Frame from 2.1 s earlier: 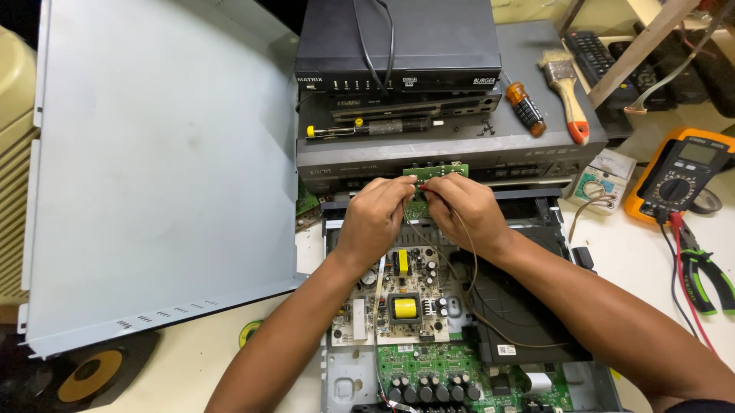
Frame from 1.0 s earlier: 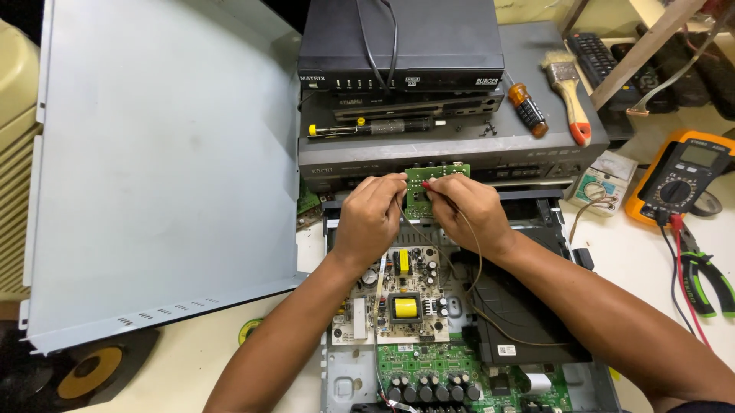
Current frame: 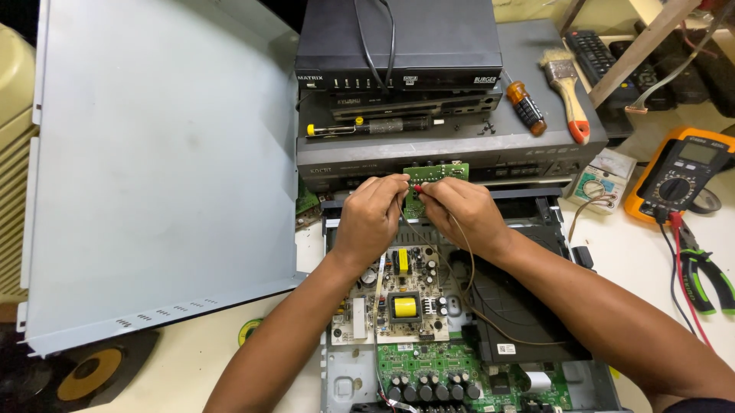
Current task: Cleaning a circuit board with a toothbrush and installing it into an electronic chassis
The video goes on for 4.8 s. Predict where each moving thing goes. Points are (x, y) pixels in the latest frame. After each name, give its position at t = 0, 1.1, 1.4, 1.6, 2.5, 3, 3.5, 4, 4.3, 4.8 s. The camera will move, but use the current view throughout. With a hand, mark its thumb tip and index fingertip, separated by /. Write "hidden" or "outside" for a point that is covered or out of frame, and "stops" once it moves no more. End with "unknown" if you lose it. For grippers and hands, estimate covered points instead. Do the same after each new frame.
red test probe: (430, 195) (432, 195) (434, 194) (436, 192) (437, 190) (436, 194) (436, 193) (446, 189) (442, 195) (439, 193)
right hand: (423, 193)/(421, 194) (425, 193)/(424, 193) (428, 191)/(427, 191) (429, 190)/(427, 189) (428, 188)/(427, 187) (428, 191)/(429, 192) (430, 191)/(427, 193) (439, 187)/(439, 188) (436, 190)/(434, 191) (434, 190)/(433, 191)

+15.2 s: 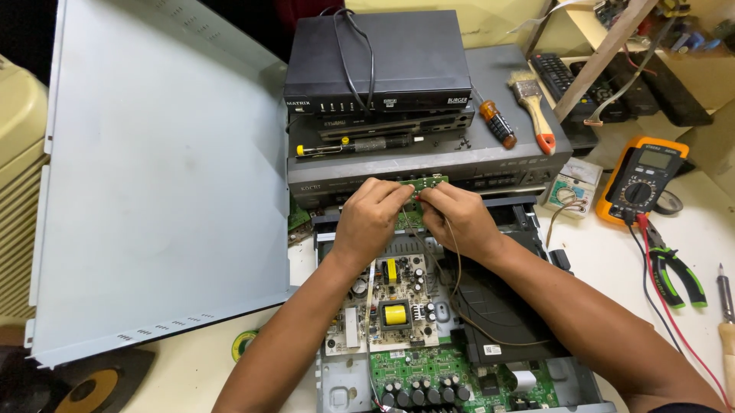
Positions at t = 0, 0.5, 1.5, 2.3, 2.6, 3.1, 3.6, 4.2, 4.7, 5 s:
red test probe: (428, 203) (430, 205) (434, 201) (438, 200) (436, 200) (436, 201) (434, 201) (422, 210) (415, 212) (415, 211)
black test probe: (403, 206) (403, 207) (403, 210) (403, 209) (404, 210) (405, 211) (396, 203) (387, 217) stops
left hand: (405, 194)/(410, 190) (407, 193)/(411, 190) (407, 194)/(412, 192) (407, 194)/(414, 190) (408, 196)/(416, 190) (409, 198)/(417, 193) (401, 189)/(405, 189) (392, 210)/(393, 206) stops
right hand: (425, 201)/(417, 199) (425, 202)/(416, 199) (427, 199)/(422, 198) (430, 198)/(424, 197) (430, 197)/(424, 196) (430, 198)/(422, 197) (430, 199)/(424, 199) (418, 208)/(416, 211) stops

